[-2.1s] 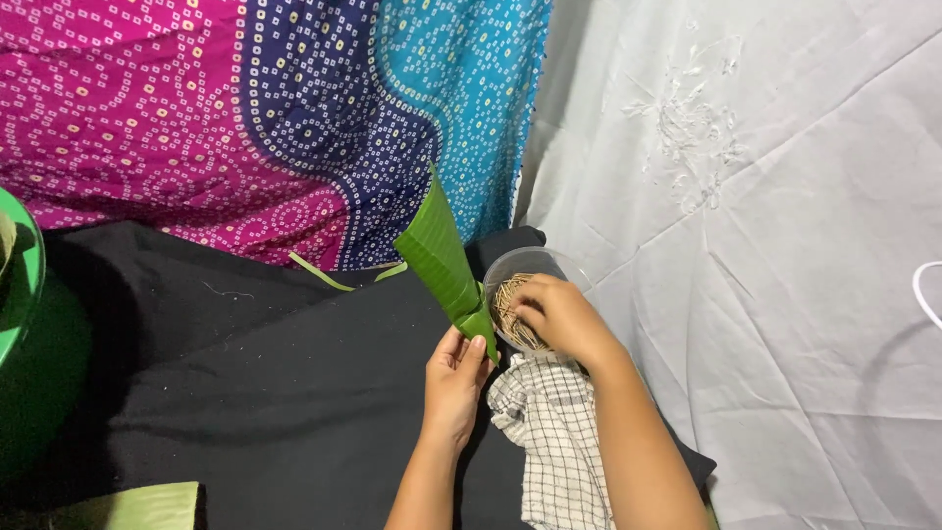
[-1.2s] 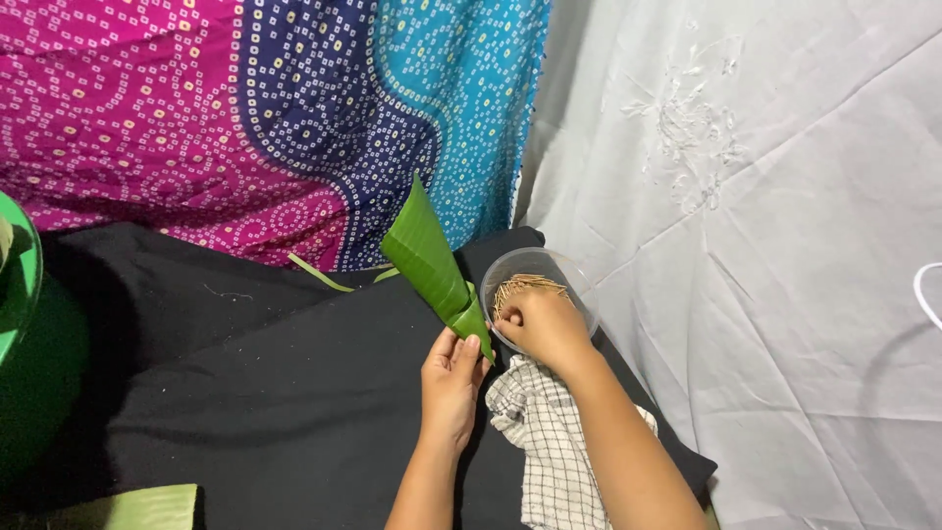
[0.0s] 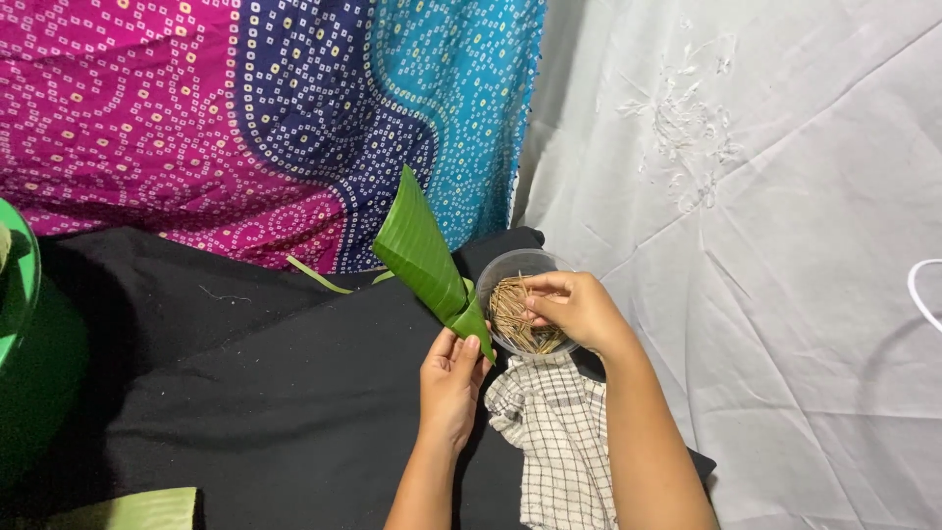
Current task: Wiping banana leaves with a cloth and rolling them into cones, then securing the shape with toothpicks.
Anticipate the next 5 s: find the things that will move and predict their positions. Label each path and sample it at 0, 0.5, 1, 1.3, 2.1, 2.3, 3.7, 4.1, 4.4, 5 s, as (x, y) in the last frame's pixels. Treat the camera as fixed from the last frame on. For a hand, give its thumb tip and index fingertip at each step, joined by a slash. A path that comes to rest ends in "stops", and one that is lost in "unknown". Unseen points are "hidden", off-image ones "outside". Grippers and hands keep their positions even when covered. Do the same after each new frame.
banana leaf rolled into a cone: (427, 262) (428, 264) (420, 264) (422, 263) (466, 247) (468, 260) outside (371, 521) outside (385, 516)
wooden toothpick: (523, 286) (496, 300) (482, 313) (478, 315) hidden hidden hidden hidden hidden hidden
left hand: (474, 340)/(479, 320) (474, 339)/(480, 321) (471, 338)/(477, 321) (472, 339)/(478, 324) (445, 339)/(467, 320) (461, 350)/(469, 329) outside outside outside outside
right hand: (531, 303)/(524, 286) (504, 304)/(503, 285) (490, 316)/(488, 307) (487, 320)/(487, 317) (511, 290)/(509, 272) (494, 309)/(491, 274) (511, 442)/(484, 459) (467, 445)/(454, 461) (455, 433)/(439, 414) (489, 465)/(474, 439)

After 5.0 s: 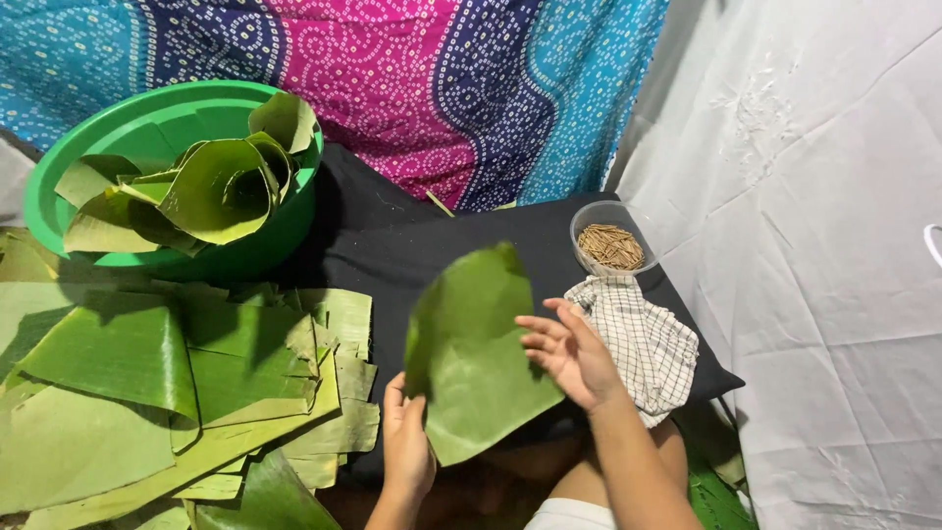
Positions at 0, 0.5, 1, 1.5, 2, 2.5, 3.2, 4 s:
banana leaf rolled into a cone: (478, 350) (470, 361) (477, 380) (469, 398) (456, 374) (484, 375) (513, 385) (531, 354)
left hand: (422, 401)/(418, 371) (451, 412)/(432, 364) (422, 391)/(425, 377) (420, 389)/(432, 374) (415, 383)/(435, 388) (425, 382)/(443, 385) (490, 445)/(499, 433) (492, 404)/(512, 394)
right hand: (561, 317)/(550, 306) (521, 363)/(565, 315) (544, 313)/(526, 283) (522, 319)/(513, 338) (500, 354)/(494, 342) (489, 395)/(490, 394) (527, 387)/(541, 392) (544, 315)/(532, 326)

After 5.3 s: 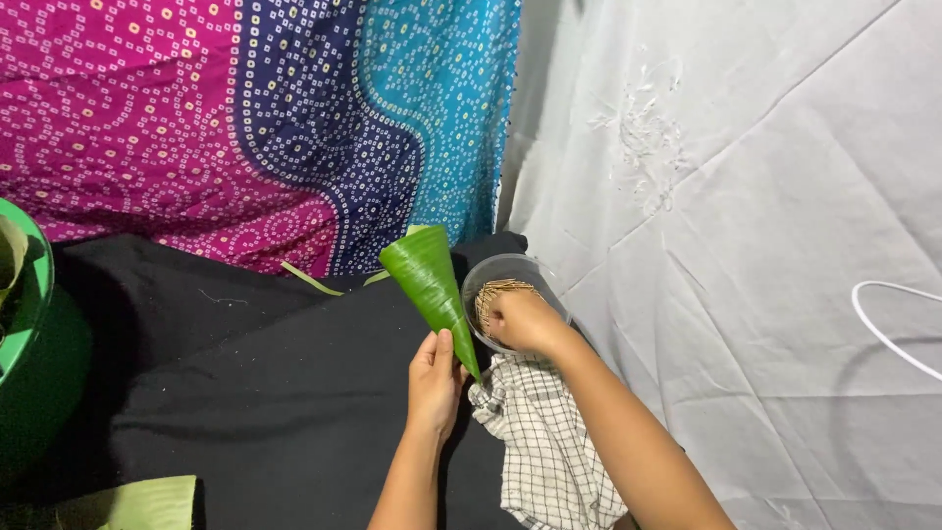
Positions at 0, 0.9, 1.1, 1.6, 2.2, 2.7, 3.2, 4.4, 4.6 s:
banana leaf rolled into a cone: (433, 291) (422, 293) (418, 292) (419, 289) (416, 284) (407, 284) (396, 286) (408, 273) (425, 269)
wooden toothpick: hidden hidden hidden (485, 302) (487, 304) (470, 322) (464, 332) hidden hidden
left hand: (444, 334)/(466, 327) (456, 340)/(436, 316) (454, 340)/(434, 317) (458, 340)/(441, 317) (456, 338)/(440, 313) (455, 338)/(441, 314) (448, 337)/(435, 316) (448, 335)/(427, 309) (451, 349)/(457, 307)
right hand: (499, 328)/(502, 330) (487, 330)/(496, 333) (490, 325)/(499, 328) (497, 313)/(485, 291) (497, 303)/(495, 291) (483, 312)/(489, 305) (479, 320)/(488, 314) (473, 321)/(472, 296) (471, 344)/(471, 289)

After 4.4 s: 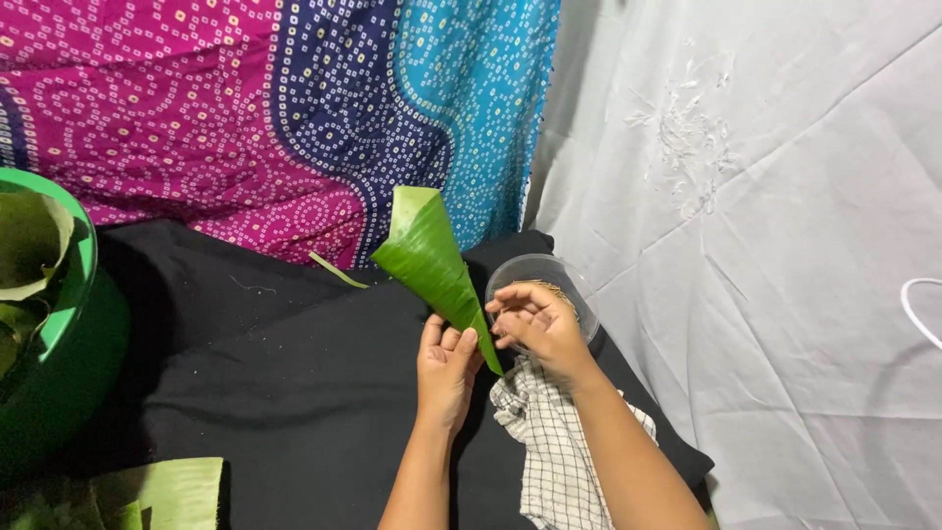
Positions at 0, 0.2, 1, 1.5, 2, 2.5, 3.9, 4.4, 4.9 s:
banana leaf rolled into a cone: (436, 269) (454, 266) (447, 395) outside outside outside outside outside outside
left hand: (472, 333)/(452, 306) (475, 348)/(482, 306) (473, 496)/(482, 440) outside/(289, 529) outside outside outside outside outside
right hand: (499, 321)/(498, 296) (495, 343)/(498, 288) (501, 398)/(522, 261) (430, 473)/(444, 425) (421, 523)/(388, 470) outside/(391, 497) outside/(291, 491) outside outside

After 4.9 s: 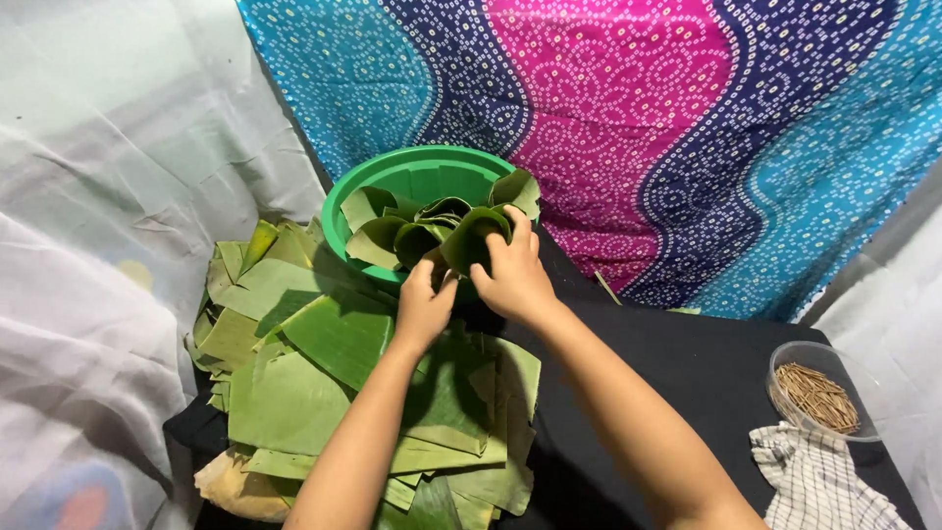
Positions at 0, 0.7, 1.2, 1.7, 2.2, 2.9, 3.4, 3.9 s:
banana leaf rolled into a cone: (475, 240) (335, 174) (335, 174) (335, 174) (335, 174) (335, 174) (335, 174) hidden
green plastic basin: (427, 218) (422, 219) (449, 222) (443, 225) (448, 221) (446, 230) stops
dark glossy banana leaf piece: (430, 508) (430, 508) (430, 508) (430, 508) (430, 508) (430, 508) (430, 508) outside
left hand: (457, 273)/(450, 265) (384, 283)/(372, 283) (370, 280)/(374, 280) (405, 278)/(400, 289) (341, 253)/(350, 255) (357, 266)/(355, 266) (415, 493)/(398, 429) (391, 529)/(364, 485)
right hand: (477, 268)/(487, 239) (507, 237)/(514, 234) (450, 298)/(451, 294) (513, 236)/(526, 241) (484, 270)/(488, 278) (502, 263)/(512, 266) (482, 437)/(480, 404) (486, 504)/(430, 484)

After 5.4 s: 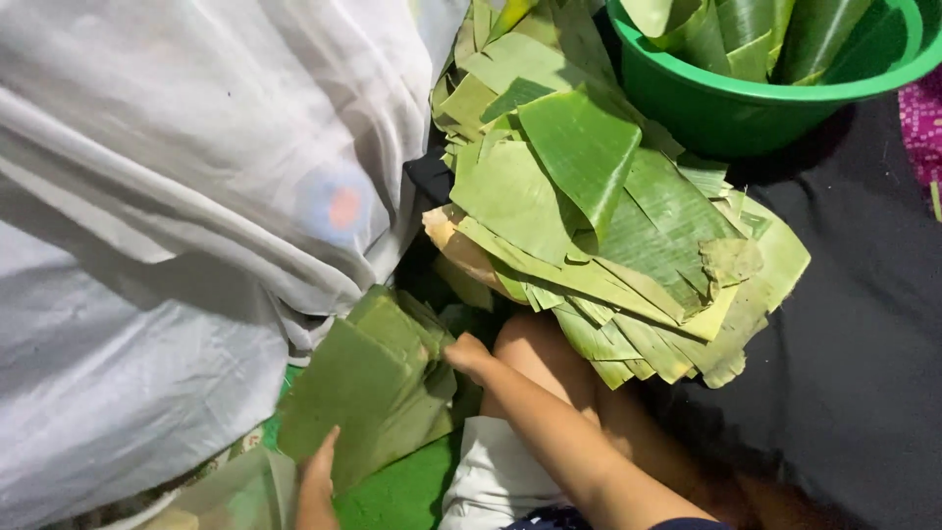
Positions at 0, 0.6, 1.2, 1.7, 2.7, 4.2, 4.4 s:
stack of banana leaf sheets: (368, 386) (373, 376) (366, 390) (363, 392) (681, 252) (806, 276) (806, 276)
pale rectangular banana leaf sheet: hidden hidden hidden hidden (613, 193) (636, 215) (784, 277)
left hand: (335, 420)/(309, 444) (340, 439)/(328, 446) (325, 444)/(301, 439) (311, 455)/(292, 440) (484, 221)/(458, 154) (546, 199)/(532, 178) (642, 257)/(648, 238)
right hand: (446, 351)/(450, 352) (447, 351)/(443, 339) (427, 344)/(442, 341) (435, 357)/(425, 341) (722, 308)/(767, 279) (739, 291)/(741, 308) (911, 411)/(922, 389)

